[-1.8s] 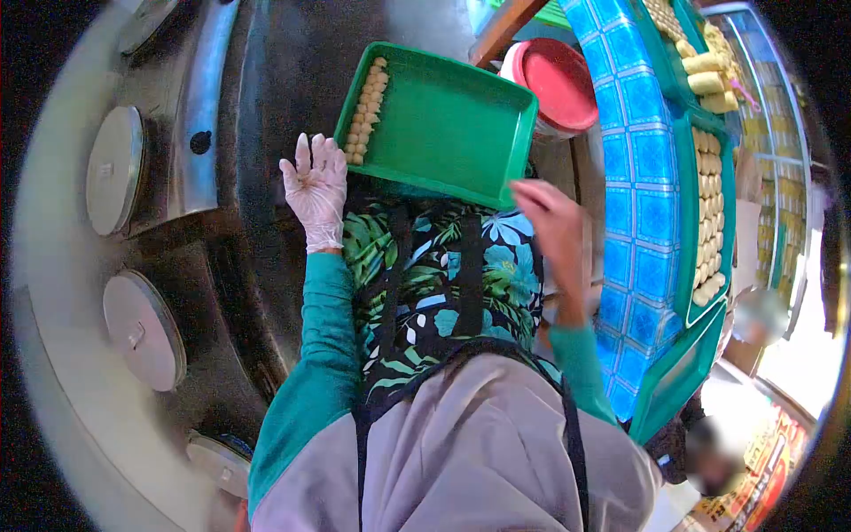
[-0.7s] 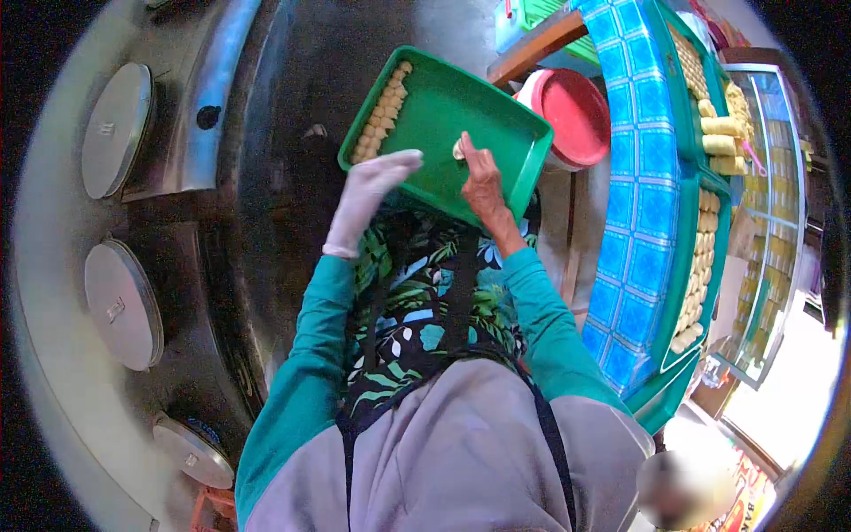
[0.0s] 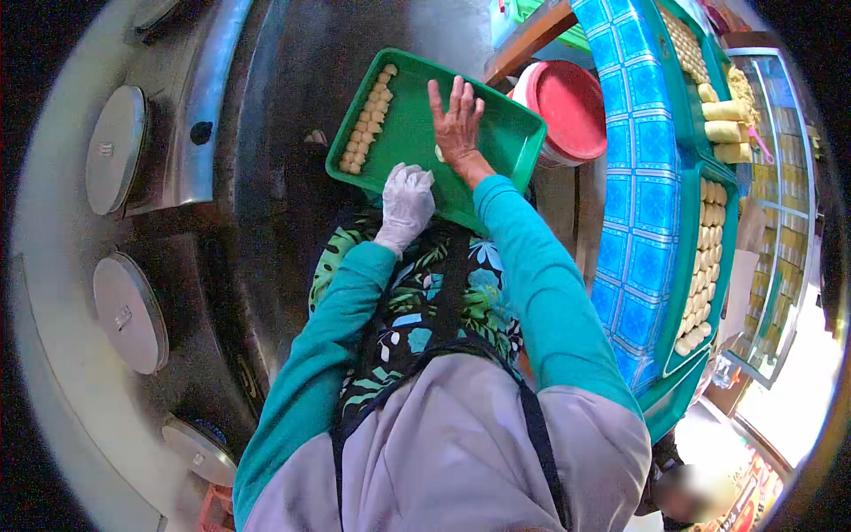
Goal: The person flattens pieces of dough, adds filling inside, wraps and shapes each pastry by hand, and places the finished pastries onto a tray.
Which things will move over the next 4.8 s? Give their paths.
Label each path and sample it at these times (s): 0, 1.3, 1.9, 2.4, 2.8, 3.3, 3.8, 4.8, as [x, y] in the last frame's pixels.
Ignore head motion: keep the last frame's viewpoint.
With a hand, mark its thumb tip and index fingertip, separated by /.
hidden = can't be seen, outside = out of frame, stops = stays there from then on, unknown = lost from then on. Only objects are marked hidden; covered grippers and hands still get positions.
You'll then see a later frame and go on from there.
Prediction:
pale dough piece (pastry wrapper): [440, 153] [453, 151] [461, 152] [467, 153] [464, 151] [463, 147] [451, 147] [448, 144]
left hand: [426, 186]/[432, 176] [456, 185]/[455, 150] [466, 174]/[464, 135] [461, 171]/[453, 128] [451, 176]/[446, 132] [450, 175]/[440, 128] [467, 188]/[468, 143] [442, 151]/[430, 153]
right hand: [442, 109]/[430, 83] [482, 175]/[465, 148] [671, 45]/[665, 28] [736, 104]/[737, 80] [736, 115]/[728, 83] [740, 114]/[733, 85] unknown

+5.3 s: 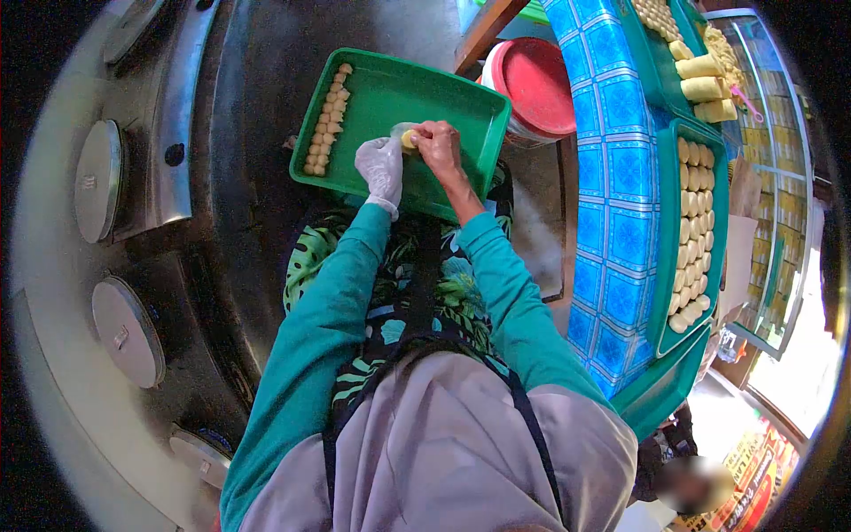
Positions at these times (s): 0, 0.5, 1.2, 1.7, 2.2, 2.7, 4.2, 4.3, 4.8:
pale dough piece (pastry wrapper): [402, 134] [402, 134] [407, 137] [412, 140] [411, 153] [407, 160] [433, 202] [434, 200] [436, 194]
left hand: [392, 143]/[394, 142] [397, 141]/[394, 139] [399, 152]/[398, 145] [402, 132]/[408, 130] [406, 144]/[414, 140] [403, 158]/[409, 152] [432, 181]/[432, 169] [434, 181]/[439, 170] [426, 187]/[442, 185]
right hand: [412, 137]/[414, 132] [410, 137]/[414, 133] [414, 135]/[413, 129] [418, 134]/[414, 130] [430, 135]/[416, 145] [416, 178]/[416, 164] [450, 206]/[444, 175] [452, 203]/[445, 173] [479, 166]/[433, 160]

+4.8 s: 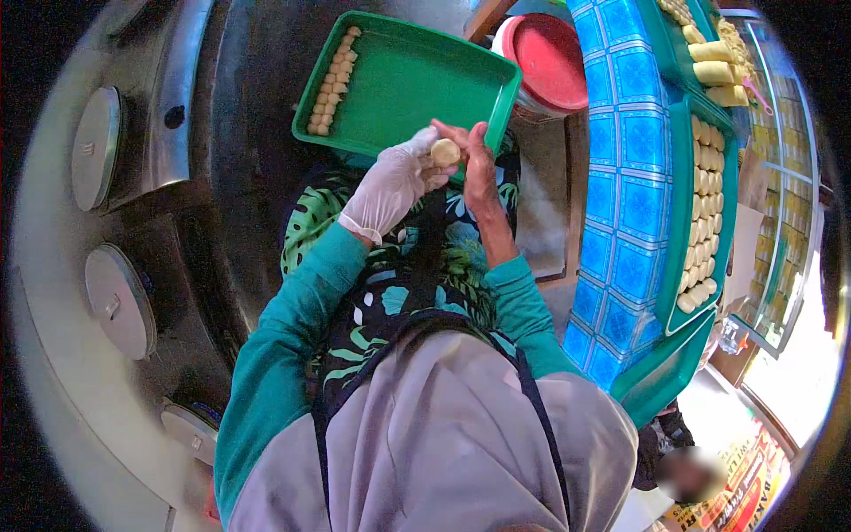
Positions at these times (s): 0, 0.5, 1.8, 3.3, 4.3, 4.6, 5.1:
pale dough piece (pastry wrapper): [444, 152] [450, 156] [434, 148] [436, 125] [433, 130] [429, 130] [418, 124]
left hand: [435, 143]/[451, 143] [448, 146]/[454, 142] [434, 139]/[435, 133] [435, 133]/[436, 109] [434, 126]/[438, 111] [435, 126]/[433, 114] [408, 116]/[418, 102]
right hand: [490, 124]/[442, 120] [462, 151]/[459, 138] [448, 154]/[452, 148] [450, 124]/[454, 114] [446, 135]/[450, 122] [444, 140]/[452, 139] [465, 137]/[467, 137]

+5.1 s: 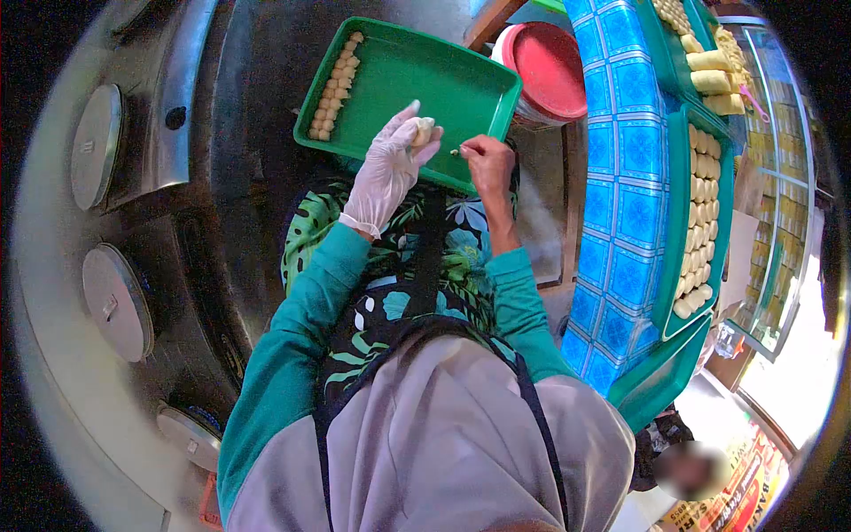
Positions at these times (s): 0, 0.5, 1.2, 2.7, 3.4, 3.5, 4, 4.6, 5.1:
pale dough piece (pastry wrapper): [420, 132] [429, 135] [435, 134] [430, 132] [442, 144] [441, 145] [461, 144] [467, 149] [466, 159]
left hand: [411, 124]/[421, 110] [425, 130]/[434, 114] [401, 113]/[429, 95] [398, 117]/[426, 110] [418, 124]/[431, 119] [421, 124]/[439, 118] [439, 129]/[457, 119] [467, 152]/[462, 135] [464, 154]/[462, 140]
right hand: [465, 145]/[468, 145] [470, 148]/[472, 144] [451, 156]/[459, 101] [416, 153]/[467, 103] [429, 155]/[473, 113] [429, 158]/[472, 113] [501, 132]/[507, 96] [529, 119]/[524, 99] [545, 131]/[522, 105]

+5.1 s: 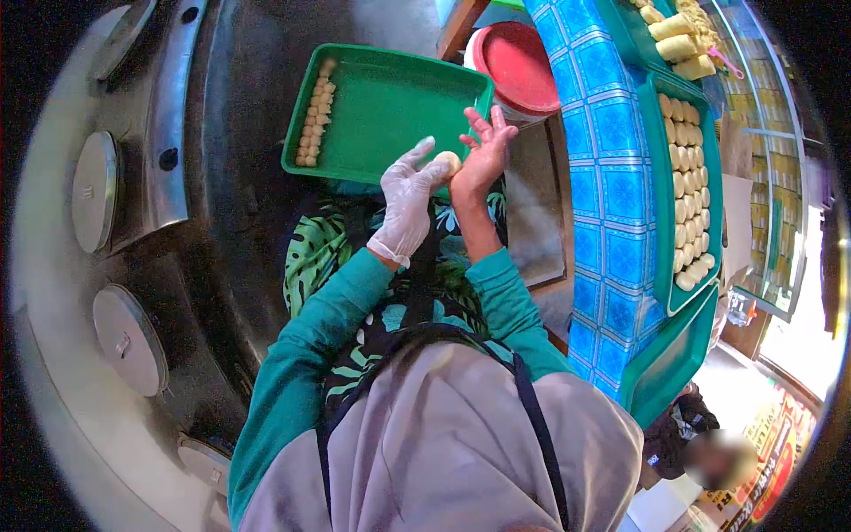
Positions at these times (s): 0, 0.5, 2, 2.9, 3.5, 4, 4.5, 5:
pale dough piece (pastry wrapper): [445, 165] [442, 158] [706, 282] hidden hidden hidden hidden hidden
pale dough piece: hidden hidden hidden hidden [327, 74] [355, 63] [393, 120] [397, 128]
left hand: [443, 161]/[439, 148] [441, 154]/[442, 144] [357, 127]/[380, 126] [259, 145]/[295, 129] [238, 170]/[263, 145] [242, 165]/[266, 141] [331, 146]/[336, 136] [401, 161]/[393, 126]
right hand: [516, 126]/[493, 105] [471, 150]/[461, 145] [710, 289]/[721, 277] [675, 264]/[683, 262] [382, 99]/[383, 100] [362, 61]/[364, 58] [391, 121]/[390, 116] [414, 140]/[400, 133]

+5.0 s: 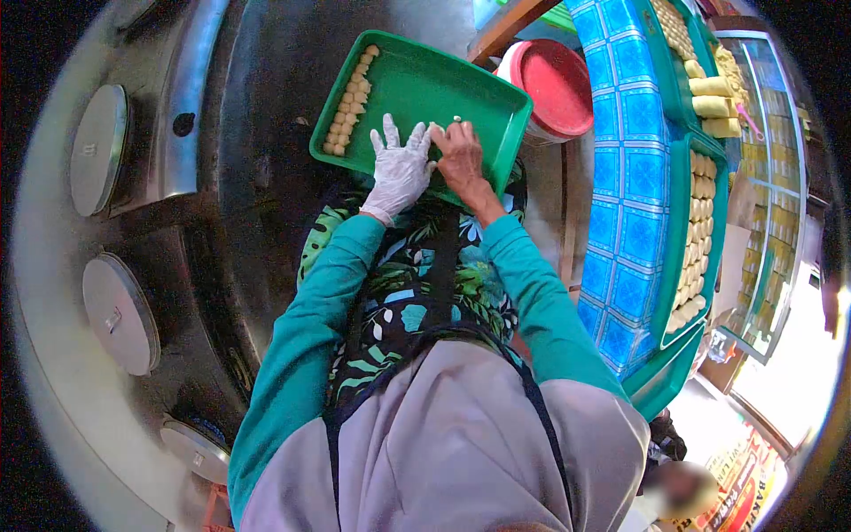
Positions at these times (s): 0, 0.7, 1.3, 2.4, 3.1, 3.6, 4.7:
left hand: [432, 165]/[431, 129] [421, 166]/[424, 158] [421, 165]/[420, 158] [442, 173]/[438, 139] [416, 168]/[419, 143] [435, 157]/[430, 118] [456, 163]/[451, 126]
right hand: [448, 146]/[436, 137] [437, 91]/[422, 65] [417, 97]/[399, 75] [469, 157]/[447, 135] [448, 152]/[426, 131] [460, 142]/[437, 120] [745, 162]/[747, 152]

